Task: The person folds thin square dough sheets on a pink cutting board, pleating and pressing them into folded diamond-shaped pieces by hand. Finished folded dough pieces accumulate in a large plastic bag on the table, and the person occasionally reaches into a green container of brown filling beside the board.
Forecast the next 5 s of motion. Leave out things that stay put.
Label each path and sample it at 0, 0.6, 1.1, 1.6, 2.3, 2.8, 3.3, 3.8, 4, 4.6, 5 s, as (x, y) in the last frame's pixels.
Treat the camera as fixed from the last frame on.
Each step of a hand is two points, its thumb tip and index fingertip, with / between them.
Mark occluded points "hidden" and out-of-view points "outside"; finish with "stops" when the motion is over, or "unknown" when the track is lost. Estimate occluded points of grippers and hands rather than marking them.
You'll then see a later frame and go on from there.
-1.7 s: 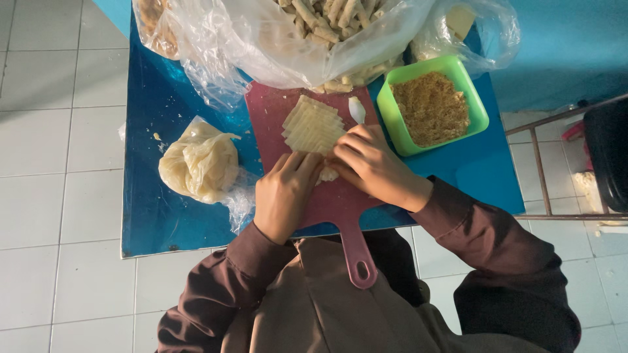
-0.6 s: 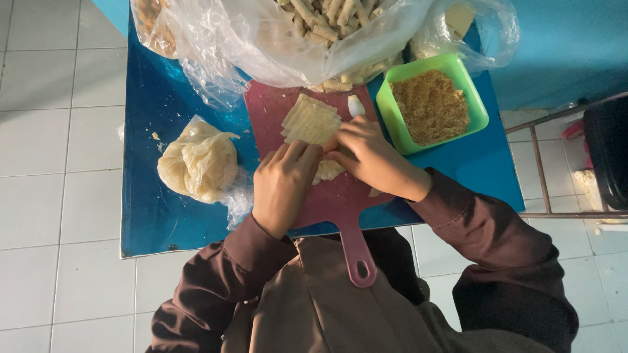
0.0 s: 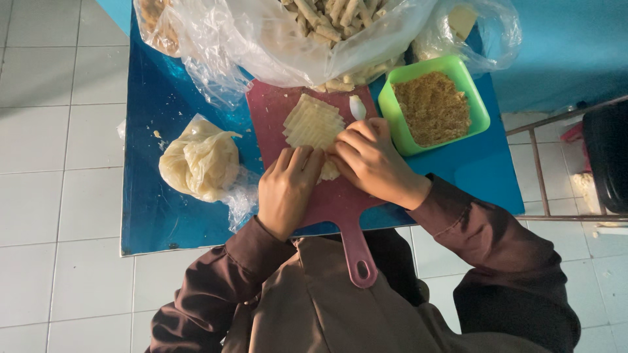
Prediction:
thin pale dough wrapper: (327, 157) (325, 153) (322, 148) (321, 132) hidden hidden hidden hidden hidden hidden hidden
thin pale dough wrapper: hidden hidden hidden hidden (350, 117) (350, 117) (350, 117) (350, 117) (350, 117) (368, 77) (391, 45)
left hand: (316, 168)/(319, 153) (321, 157)/(314, 152) (311, 163)/(315, 143) (314, 155)/(304, 110) (320, 143)/(307, 97) (315, 162)/(294, 152) (323, 160)/(298, 143) (335, 112)/(309, 81) (343, 66)/(313, 10) unknown
right hand: (335, 161)/(334, 152) (334, 161)/(332, 148) (336, 151)/(326, 140) (332, 138)/(327, 128) outside (463, 79)/(464, 67) (431, 65)/(436, 57) (368, 108)/(367, 67) (393, 64)/outside unknown

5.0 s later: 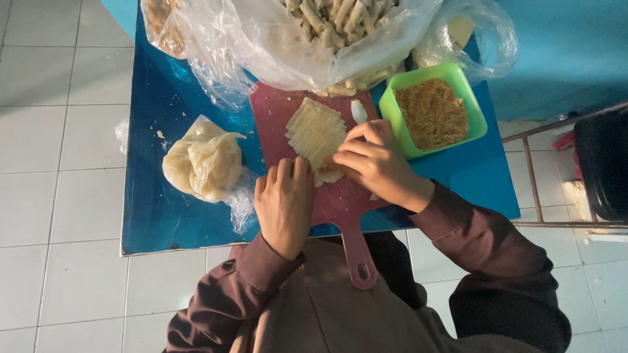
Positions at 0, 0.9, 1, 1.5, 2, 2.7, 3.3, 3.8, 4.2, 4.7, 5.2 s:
left hand: (309, 171)/(304, 169) (324, 167)/(318, 164) (328, 172)/(318, 162) (318, 194)/(325, 171) (317, 193)/(325, 171) (311, 196)/(324, 174) (327, 172)/(320, 169) (330, 173)/(324, 166) (323, 182)/(328, 173) (324, 168)/(323, 159) (321, 171)/(320, 157)
right hand: (339, 168)/(336, 159) (351, 168)/(354, 162) (348, 169)/(351, 162) (344, 169)/(348, 162) (337, 169)/(335, 155) (342, 180)/(332, 176) (338, 188)/(337, 170) (340, 174)/(342, 161) (340, 180)/(341, 171) (335, 165)/(334, 156) (334, 169)/(334, 159)

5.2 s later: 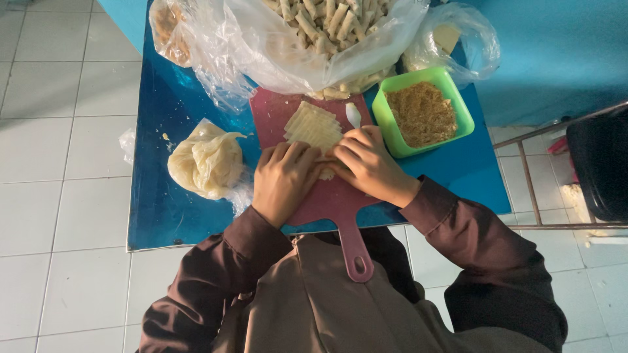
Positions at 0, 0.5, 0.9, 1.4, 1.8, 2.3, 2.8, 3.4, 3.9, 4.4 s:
thin pale dough wrapper: (325, 157) (322, 153) (319, 149) (319, 135) (336, 119) hidden hidden hidden hidden hidden
left hand: (318, 167)/(316, 152) (311, 164)/(316, 150) (309, 165)/(314, 144) (310, 155)/(311, 131) (311, 153)/(302, 114) (312, 163)/(304, 154) (316, 170)/(303, 167) (312, 168)/(305, 155) (312, 164)/(307, 151) (313, 163)/(307, 149)
right hand: (332, 166)/(332, 154) (334, 159)/(327, 149) (341, 161)/(325, 145) (332, 146)/(324, 128) (344, 126)/(340, 114) (414, 96)/(413, 94) (425, 125)/(430, 123) (399, 107)/(404, 103) (327, 163)/(333, 154) (333, 173)/(324, 157)

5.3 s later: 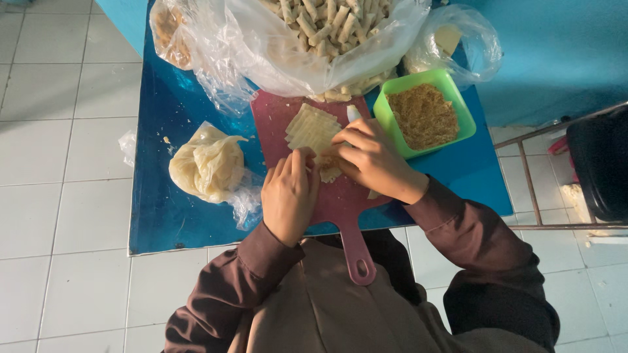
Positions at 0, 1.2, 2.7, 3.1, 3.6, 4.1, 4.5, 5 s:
thin pale dough wrapper: (327, 164) (327, 163) (327, 159) (330, 158) (328, 153) (328, 154) (327, 151) (324, 142)
left hand: (315, 167)/(310, 158) (316, 194)/(328, 165) (320, 162)/(312, 158) (314, 176)/(322, 162) (320, 162)/(316, 158) (320, 167)/(317, 154) (312, 168)/(318, 147) (312, 155)/(312, 137)
right hand: (336, 162)/(332, 153) (334, 162)/(334, 152) (329, 163)/(328, 153) (336, 167)/(330, 156) (333, 159)/(333, 147) (340, 162)/(332, 150) (334, 154)/(332, 146) (341, 154)/(326, 139)

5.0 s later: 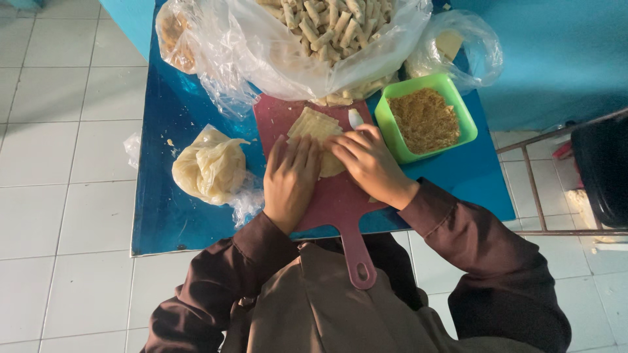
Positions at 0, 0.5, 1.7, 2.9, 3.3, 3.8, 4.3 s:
thin pale dough wrapper: (325, 147) (322, 134) hidden hidden hidden hidden hidden
left hand: (315, 160)/(314, 142) (311, 156)/(299, 115) (310, 169)/(300, 163) (311, 165)/(303, 160) (317, 173)/(302, 154) (316, 167)/(315, 164) (328, 167)/(317, 157)
right hand: (343, 159)/(329, 144) (333, 145)/(326, 132) (409, 131)/(407, 123) (326, 167)/(327, 158) (341, 166)/(329, 157) (343, 160)/(337, 154) (353, 161)/(356, 153)

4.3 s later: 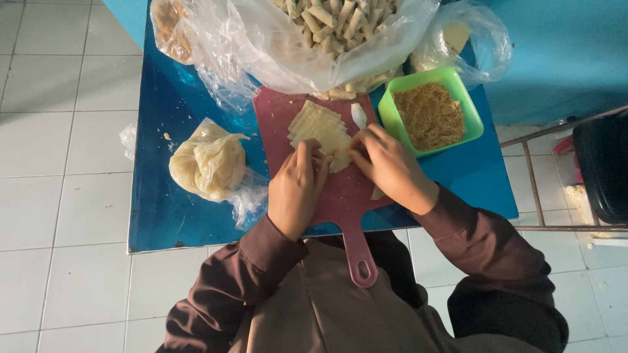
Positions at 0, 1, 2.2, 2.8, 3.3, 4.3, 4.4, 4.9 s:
left hand: (327, 160)/(316, 151) (314, 184)/(324, 159) (319, 183)/(329, 160) (318, 184)/(329, 161) (311, 178)/(318, 159) (313, 159)/(315, 146) (301, 152)/(303, 142) (310, 173)/(312, 167)
right hand: (352, 155)/(356, 147) (350, 151)/(357, 143) (337, 160)/(340, 152) (348, 163)/(337, 154) (346, 173)/(330, 157) (345, 166)/(334, 157) stops

